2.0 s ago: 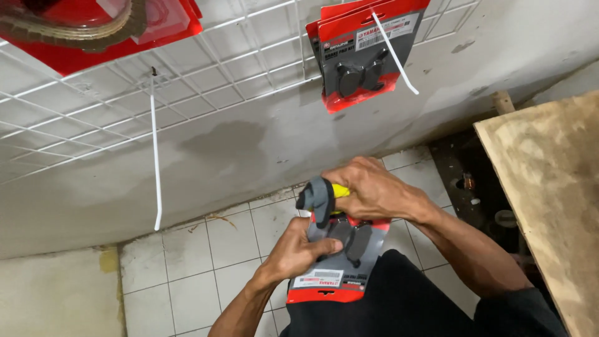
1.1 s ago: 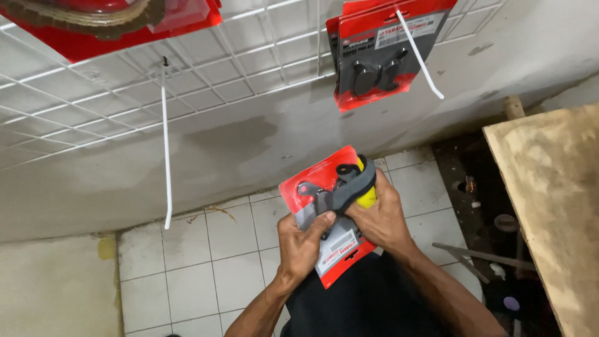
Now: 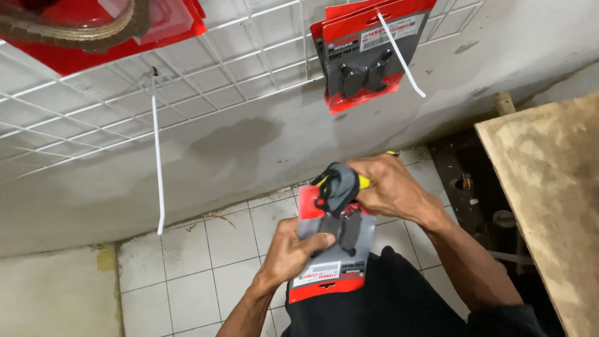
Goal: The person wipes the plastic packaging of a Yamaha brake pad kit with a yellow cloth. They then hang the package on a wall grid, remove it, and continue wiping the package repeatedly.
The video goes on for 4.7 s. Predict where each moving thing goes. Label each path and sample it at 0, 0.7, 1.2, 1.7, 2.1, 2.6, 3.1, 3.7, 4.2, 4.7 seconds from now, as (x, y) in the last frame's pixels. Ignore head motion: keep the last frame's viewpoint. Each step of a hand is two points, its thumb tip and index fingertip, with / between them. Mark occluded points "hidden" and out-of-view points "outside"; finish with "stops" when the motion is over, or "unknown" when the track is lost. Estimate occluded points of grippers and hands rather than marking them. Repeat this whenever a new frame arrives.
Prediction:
red and grey Yamaha brake pad package: (332, 242) (325, 226) (325, 233) (330, 245) (294, 211) (328, 239) (321, 232) (328, 231) (280, 192) (295, 190)
yellow and grey cloth: (341, 186) (373, 195) (365, 173) (327, 197) (345, 195) (359, 175) (337, 167) (356, 180) (354, 226) (336, 250)
left hand: (328, 242)/(325, 242) (315, 225)/(314, 225) (320, 234)/(317, 239) (327, 242)/(322, 249) (292, 205)/(287, 215) (322, 239)/(315, 243) (318, 228)/(314, 227) (330, 226)/(323, 232) (278, 194)/(272, 194) (282, 199)/(276, 192)
right hand: (356, 191)/(354, 189) (364, 205)/(357, 192) (360, 183)/(358, 170) (345, 202)/(332, 195) (327, 211)/(327, 202) (361, 190)/(355, 176) (326, 196)/(331, 165) (336, 203)/(350, 182) (341, 216)/(342, 213) (324, 244)/(320, 233)

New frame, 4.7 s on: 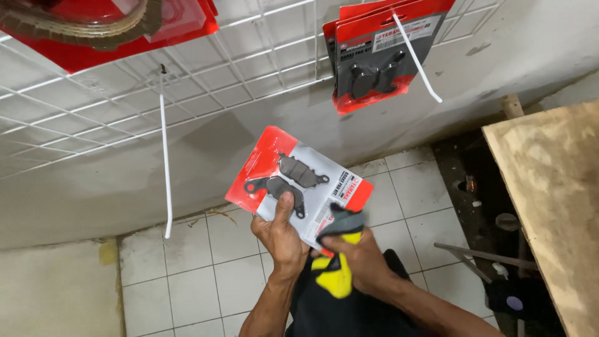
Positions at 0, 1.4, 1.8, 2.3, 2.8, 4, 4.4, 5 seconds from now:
red and grey Yamaha brake pad package: (299, 189) (332, 250) (300, 198) (295, 188) (305, 202) (294, 228) (319, 233) (255, 258)
yellow and grey cloth: (339, 251) (360, 178) (302, 194) (277, 207) (306, 161) (365, 211) (377, 243) (317, 252)
left hand: (286, 198)/(281, 190) (262, 237)/(330, 204) (275, 224)/(295, 211) (262, 213)/(298, 178) (287, 220)/(305, 215) (261, 250)/(292, 204) (281, 264)/(292, 231) (194, 297)/(200, 260)
right hand: (327, 244)/(323, 234) (359, 204)/(350, 192) (313, 226)/(307, 213) (291, 251)/(272, 242) (322, 181)/(296, 147) (366, 206)/(358, 181) (350, 224)/(346, 221) (295, 227)/(288, 228)

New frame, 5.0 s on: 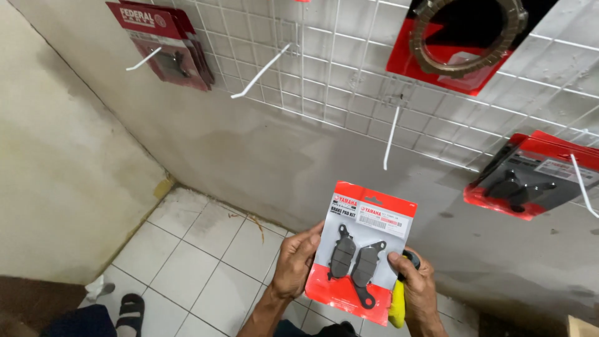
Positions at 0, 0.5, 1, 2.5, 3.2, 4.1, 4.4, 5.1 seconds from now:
red and grey Yamaha brake pad package: (359, 255) (325, 236) (322, 231) (325, 231) (311, 220) (318, 227) (319, 228) (314, 210)
yellow and grey cloth: (400, 292) (359, 273) (355, 268) (356, 268) (353, 252) (357, 262) (357, 264) (355, 245)
white metal display hook: (262, 72) (269, 78) (266, 84) (298, 106) (300, 101) (296, 88) (296, 81) (294, 79)
left hand: (316, 242)/(330, 224) (280, 94)/(259, 59) (270, 95)/(270, 68) (303, 117)/(312, 100) (262, 122)/(272, 108) (298, 81)/(309, 81) (299, 74)/(310, 76) (298, 76)/(308, 82)
right hand: (396, 260)/(387, 257) (357, 243)/(350, 236) (353, 240)/(348, 242) (355, 239)/(354, 249) (347, 227)/(342, 230) (354, 238)/(348, 238) (353, 239)/(348, 235) (351, 222)/(344, 213)

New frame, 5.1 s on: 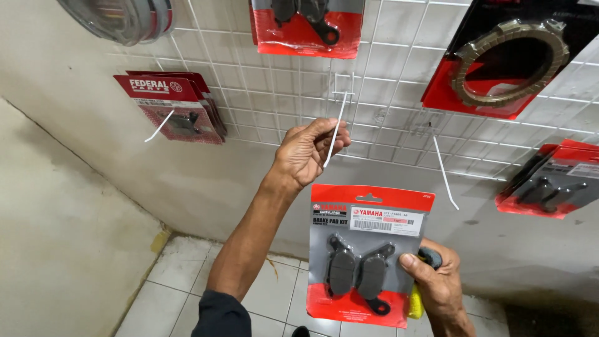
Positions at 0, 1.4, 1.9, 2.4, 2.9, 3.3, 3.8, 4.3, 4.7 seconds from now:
red and grey Yamaha brake pad package: (364, 255) (367, 244) (342, 228) (339, 214) (343, 175) (343, 150) (344, 138) (343, 135) (346, 129)
yellow and grey cloth: (419, 286) (420, 277) (397, 257) (390, 246) (385, 209) (381, 182) (377, 171) (382, 184) (386, 240)
left hand: (330, 121)/(338, 125) (319, 127)/(336, 134) (297, 179)/(298, 168) (302, 159)/(300, 154) (318, 127)/(317, 123) (323, 109)/(320, 105) (322, 103)/(321, 103) (322, 103)/(321, 104) (320, 105)/(320, 111)
right hand: (408, 262)/(398, 253) (411, 250)/(401, 243) (384, 232)/(375, 218) (375, 220)/(375, 220) (372, 180)/(374, 185) (369, 154)/(372, 156) (366, 142)/(369, 142) (380, 162)/(386, 160) (393, 225)/(391, 223)

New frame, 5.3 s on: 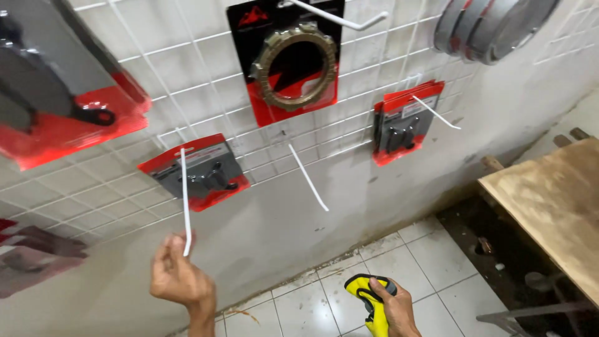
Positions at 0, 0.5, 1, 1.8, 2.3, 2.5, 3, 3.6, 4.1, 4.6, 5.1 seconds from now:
yellow and grey cloth: (373, 300) (427, 261) (449, 188) (440, 175) (445, 173) (447, 173) (458, 179) (479, 193) (491, 209) (476, 256) (439, 241)
red and grey Yamaha brake pad package: (405, 125) (405, 125) (405, 125) (408, 132) (409, 143) (409, 147) (420, 156) (439, 171) (451, 184) (420, 247) (367, 270)
left hand: (176, 242)/(172, 236) (368, 248)/(354, 230) (406, 171)/(379, 150) (404, 164)/(382, 146) (392, 166)/(378, 152) (396, 164)/(394, 160) (402, 176)/(407, 174) (423, 189)/(428, 186) (436, 207)/(436, 201) (417, 261)/(420, 243) (358, 289)/(371, 269)
right hand: (372, 282)/(371, 285) (424, 247)/(421, 222) (442, 176)/(444, 147) (432, 163)/(437, 136) (437, 151)/(440, 145) (437, 151)/(441, 150) (446, 158)/(450, 159) (463, 174)/(469, 177) (482, 190)/(479, 191) (465, 236)/(453, 229) (460, 247)/(447, 248)

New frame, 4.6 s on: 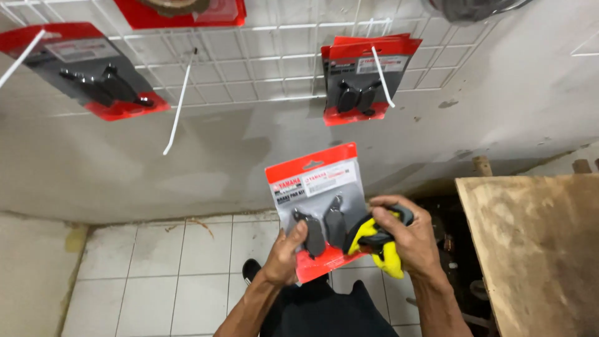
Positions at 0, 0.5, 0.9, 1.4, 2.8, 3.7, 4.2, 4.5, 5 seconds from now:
yellow and grey cloth: (379, 239) (345, 212) (234, 202) (224, 220) (257, 243) (259, 246) (277, 230) (256, 226) (259, 231)
red and grey Yamaha brake pad package: (320, 212) (247, 218) (230, 231) (219, 217) (225, 218) (211, 211) (234, 233) (231, 233) (228, 245)
left hand: (305, 225)/(324, 208) (232, 233)/(260, 218) (217, 241)/(251, 223) (203, 233)/(232, 221) (202, 224)/(231, 218) (203, 233)/(203, 213) (228, 252)/(227, 239) (242, 261)/(246, 247) (233, 267)/(235, 246)
right hand: (377, 215)/(372, 204) (362, 225)/(349, 221) (228, 236)/(231, 193) (224, 242)/(226, 206) (247, 235)/(257, 212) (261, 241)/(260, 237) (274, 214)/(275, 213) (239, 228)/(257, 198) (243, 227)/(257, 205)

